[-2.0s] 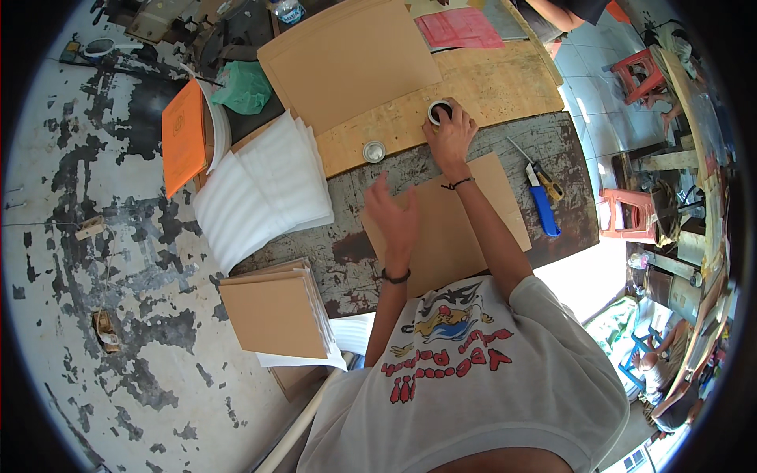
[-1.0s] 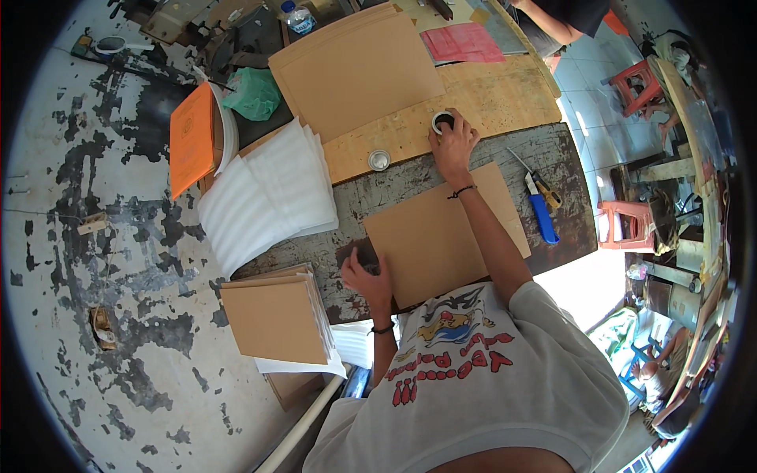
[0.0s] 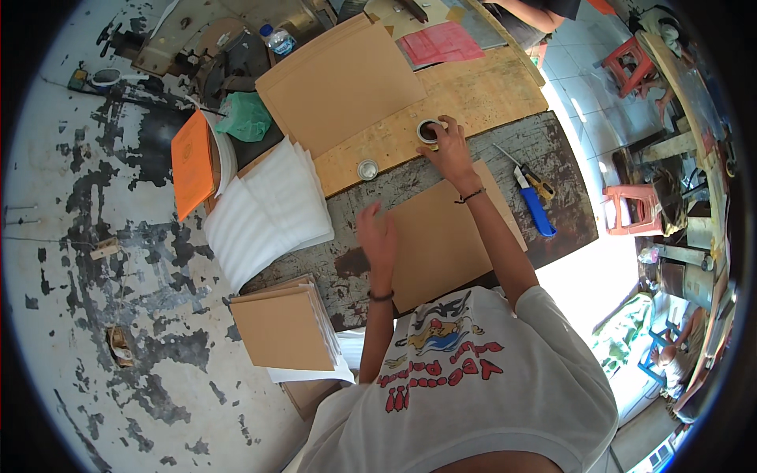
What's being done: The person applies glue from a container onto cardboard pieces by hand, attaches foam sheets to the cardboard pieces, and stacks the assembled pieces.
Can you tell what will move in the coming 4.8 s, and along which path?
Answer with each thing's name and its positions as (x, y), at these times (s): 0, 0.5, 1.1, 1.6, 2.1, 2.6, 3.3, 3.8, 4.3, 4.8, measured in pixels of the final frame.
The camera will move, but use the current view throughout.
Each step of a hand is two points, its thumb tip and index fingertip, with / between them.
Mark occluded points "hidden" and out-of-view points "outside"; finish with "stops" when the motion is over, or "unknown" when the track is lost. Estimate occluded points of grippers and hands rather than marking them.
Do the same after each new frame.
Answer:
left hand: (391, 215)/(376, 201) (430, 148)/(413, 125) (423, 147)/(414, 127) (430, 149)/(416, 124) (436, 149)/(420, 126) stops
right hand: (422, 150)/(431, 126) (429, 142)/(426, 134) (420, 138)/(417, 136) (424, 132)/(416, 135) (441, 132)/(433, 127) (434, 133)/(430, 126) (426, 133)/(423, 134) (428, 131)/(423, 134) (444, 122)/(434, 122) (439, 131)/(429, 127)

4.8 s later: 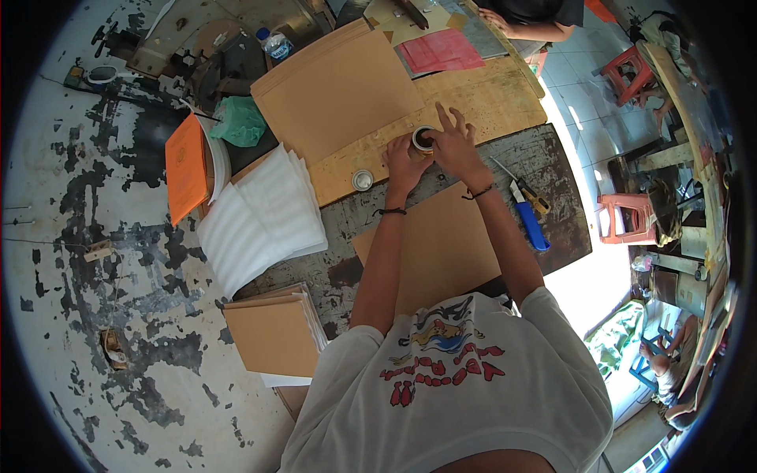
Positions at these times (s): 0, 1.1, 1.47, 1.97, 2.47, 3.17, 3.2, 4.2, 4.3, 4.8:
left hand: (434, 158)/(418, 135) (437, 159)/(419, 133) (435, 156)/(417, 132) (427, 152)/(406, 129) (365, 262)/(354, 250) (370, 259)/(357, 247) (370, 260)/(356, 248) (372, 256)/(359, 243) (370, 255)/(358, 243) (368, 261)/(358, 249)
right hand: (437, 141)/(426, 137) (442, 149)/(429, 141) (456, 128)/(426, 117) (451, 83)/(410, 63) (399, 250)/(375, 244) (400, 257)/(384, 243) (402, 257)/(385, 244) (464, 270)/(457, 257) (471, 274)/(456, 263) (449, 138)/(438, 127)

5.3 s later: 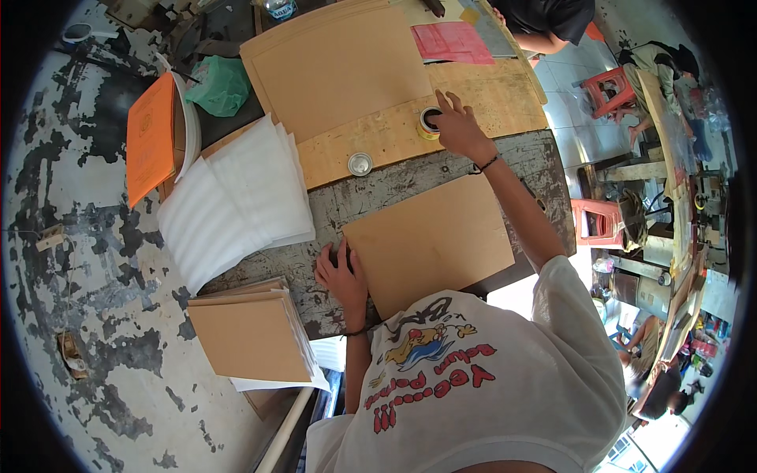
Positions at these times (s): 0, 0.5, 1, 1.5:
left hand: (354, 253)/(343, 240) (353, 251)/(343, 238) (355, 254)/(344, 241) (394, 282)/(354, 251)
right hand: (451, 131)/(431, 120) (466, 114)/(439, 98) (507, 118)/(484, 88) (506, 271)/(496, 250)

